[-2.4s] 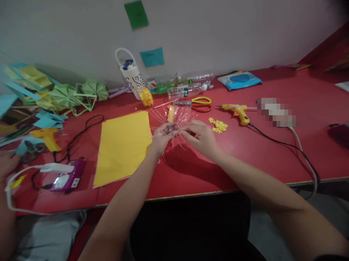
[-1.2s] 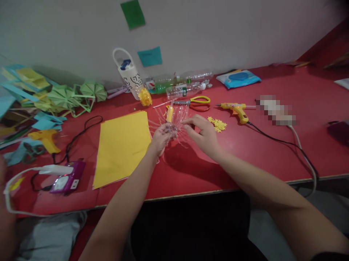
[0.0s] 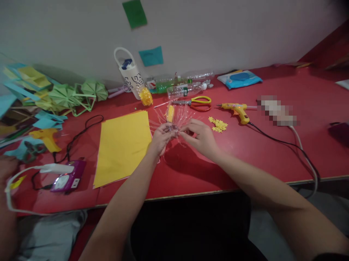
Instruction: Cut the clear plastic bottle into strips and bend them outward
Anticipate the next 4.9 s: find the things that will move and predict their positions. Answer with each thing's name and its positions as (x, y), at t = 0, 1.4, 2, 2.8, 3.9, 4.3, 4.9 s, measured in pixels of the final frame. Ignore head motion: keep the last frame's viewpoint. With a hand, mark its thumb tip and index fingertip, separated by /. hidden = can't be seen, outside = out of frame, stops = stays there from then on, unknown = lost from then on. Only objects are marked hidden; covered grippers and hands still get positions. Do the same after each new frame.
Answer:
right hand: (180, 131)/(179, 136) (190, 129)/(182, 133) (190, 126)/(184, 127) (191, 123)/(188, 123) (176, 143)/(175, 147) (178, 139)/(176, 141) (181, 132)/(181, 132)

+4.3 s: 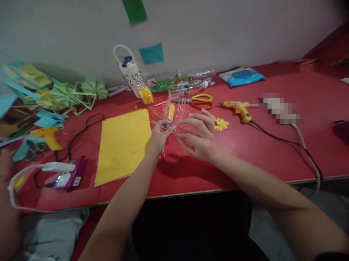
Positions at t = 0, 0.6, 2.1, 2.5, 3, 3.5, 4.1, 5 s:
clear plastic bottle top cut into strips: (169, 125) (171, 127) (168, 124) (169, 124) (172, 128) (175, 129) (176, 129) (172, 127)
left hand: (177, 127)/(168, 123) (181, 128)/(171, 124) (174, 127)/(168, 121) (174, 127)/(169, 121) (175, 129)/(175, 125) (178, 130)/(178, 127) (178, 130)/(178, 127) (174, 127)/(172, 123)
right hand: (179, 137)/(177, 140) (182, 130)/(182, 130) (193, 126)/(186, 123) (194, 121)/(187, 127) (190, 121)/(183, 123) (186, 123)/(181, 121) (187, 124)/(181, 121) (178, 132)/(180, 138)

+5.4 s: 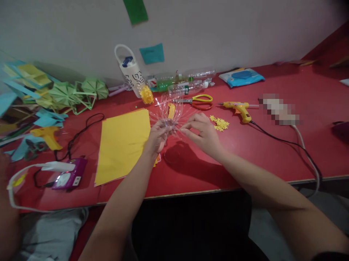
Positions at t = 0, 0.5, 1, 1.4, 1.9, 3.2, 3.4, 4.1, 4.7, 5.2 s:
left hand: (174, 128)/(172, 122) (175, 129)/(172, 123) (174, 129)/(171, 121) (177, 130)/(174, 122) (176, 130)/(173, 124) (175, 126)/(172, 121) (175, 127)/(172, 120) (176, 128)/(176, 124) (178, 130)/(177, 125) (180, 132)/(177, 125)
right hand: (181, 128)/(181, 133) (186, 126)/(183, 126) (189, 130)/(182, 129) (183, 126)/(181, 130) (184, 128)/(183, 128) (176, 142)/(174, 147) (175, 144)/(173, 144) (191, 121)/(187, 124) (188, 122)/(185, 123) (186, 128)/(190, 134)

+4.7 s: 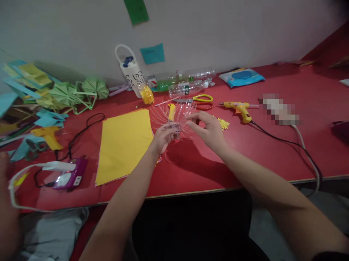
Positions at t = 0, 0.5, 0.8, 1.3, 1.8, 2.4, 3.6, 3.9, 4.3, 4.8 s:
right hand: (189, 122)/(185, 122) (186, 128)/(191, 134) (181, 134)/(186, 140) (183, 129)/(185, 135) (185, 130)/(183, 134) (188, 126)/(181, 126) (181, 133)/(184, 139) (179, 138)/(182, 143) (182, 129)/(183, 134) (181, 132)/(180, 134)

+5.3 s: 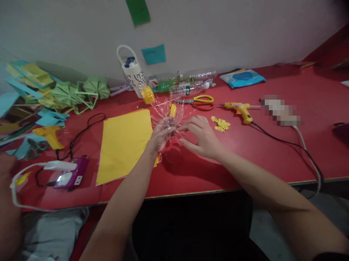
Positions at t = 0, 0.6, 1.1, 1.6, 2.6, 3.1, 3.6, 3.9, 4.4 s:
clear plastic bottle top cut into strips: (171, 125) (175, 129) stops
left hand: (177, 129)/(173, 119) (179, 131)/(178, 124) (182, 133)/(180, 126) (178, 131)/(177, 125) (177, 132)/(177, 122) (178, 131)/(177, 124) (180, 132)/(180, 127) (182, 133)/(181, 127) (180, 132)/(177, 125)
right hand: (179, 139)/(177, 134) (189, 124)/(183, 124) (184, 129)/(187, 135) (180, 137)/(184, 143) (181, 135)/(181, 135) (194, 122)/(188, 126) (188, 126)/(185, 128) (184, 129)/(185, 134) (179, 137)/(185, 144)

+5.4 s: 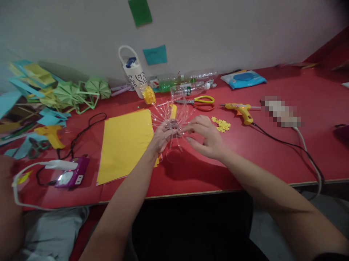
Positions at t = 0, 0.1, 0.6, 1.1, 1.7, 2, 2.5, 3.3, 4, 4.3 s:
clear plastic bottle top cut into strips: (173, 126) (175, 127) (177, 129) stops
left hand: (178, 131)/(176, 122) (178, 131)/(176, 123) (180, 133)/(181, 127) (183, 136)/(183, 128) (180, 132)/(178, 125) (178, 131)/(177, 124) (179, 134)/(178, 125) (179, 131)/(177, 124) (181, 133)/(181, 127) (181, 134)/(180, 126)
right hand: (187, 136)/(181, 137) (191, 129)/(186, 135) (191, 125)/(185, 128) (189, 128)/(188, 132) (181, 137)/(185, 144) (181, 138)/(183, 144) (184, 132)/(183, 137) (190, 128)/(187, 132) (189, 127)/(185, 127) (186, 131)/(186, 135)

